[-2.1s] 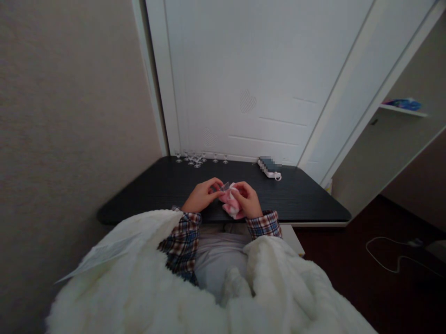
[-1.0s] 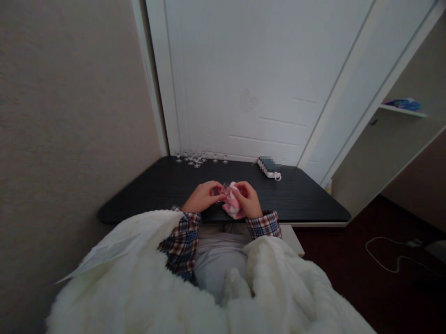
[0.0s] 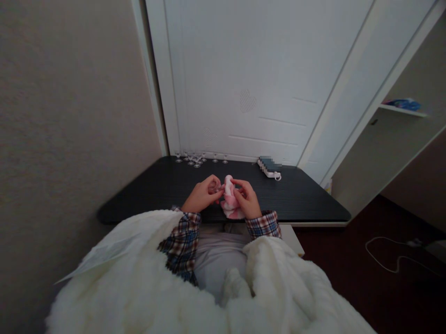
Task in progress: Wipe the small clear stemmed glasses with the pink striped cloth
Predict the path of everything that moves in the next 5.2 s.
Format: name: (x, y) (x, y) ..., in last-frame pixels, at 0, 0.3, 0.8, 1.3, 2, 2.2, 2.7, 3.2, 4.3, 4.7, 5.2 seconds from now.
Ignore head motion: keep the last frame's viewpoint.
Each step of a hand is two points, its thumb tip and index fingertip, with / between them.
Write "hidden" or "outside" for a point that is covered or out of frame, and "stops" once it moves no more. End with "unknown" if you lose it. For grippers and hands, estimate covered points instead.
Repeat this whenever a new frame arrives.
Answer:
pink and white striped cloth: (231, 199) (229, 200) (228, 202) (228, 198) (230, 185) (231, 188) (234, 183) (234, 183) (232, 185) (233, 185) (231, 188)
small clear stemmed glass: (220, 189) (219, 189) (220, 188) (223, 183) hidden hidden hidden hidden (225, 162) stops
left hand: (225, 192)/(221, 188) (226, 194)/(224, 188) (227, 192)/(224, 186) (229, 187)/(227, 185) (226, 173)/(222, 184) (223, 172)/(220, 183) (227, 170)/(224, 179) (229, 168)/(226, 176) (227, 158)/(228, 158) (223, 156)/(226, 157) (226, 159)/(225, 155)
right hand: (235, 191)/(231, 182) (233, 190)/(229, 182) (228, 196)/(229, 187) (234, 175)/(231, 184) (233, 162)/(230, 172) (227, 166)/(225, 172) (254, 163)/(263, 154) (243, 151)/(239, 157) (235, 160)/(230, 167) (237, 164)/(236, 167) (233, 163)/(233, 168)

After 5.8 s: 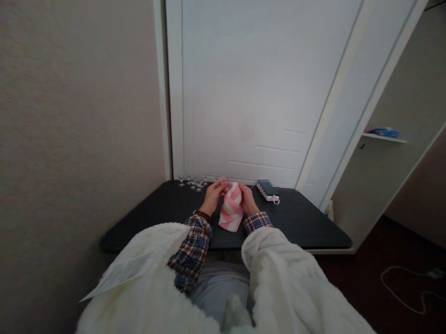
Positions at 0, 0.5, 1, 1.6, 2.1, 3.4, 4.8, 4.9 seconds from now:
left hand: (228, 184)/(228, 181) (234, 189)/(235, 188) (231, 186)/(228, 190) (229, 188)/(228, 189) (228, 188)/(228, 190) (229, 188)/(228, 191) (232, 193)/(230, 191) (232, 192)/(230, 191)

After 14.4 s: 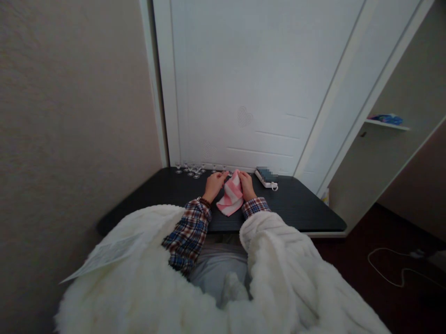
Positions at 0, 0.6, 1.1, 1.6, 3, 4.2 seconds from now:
left hand: (228, 172)/(226, 181) (228, 175)/(227, 174) (228, 173)/(224, 170) (228, 174)/(227, 173) stops

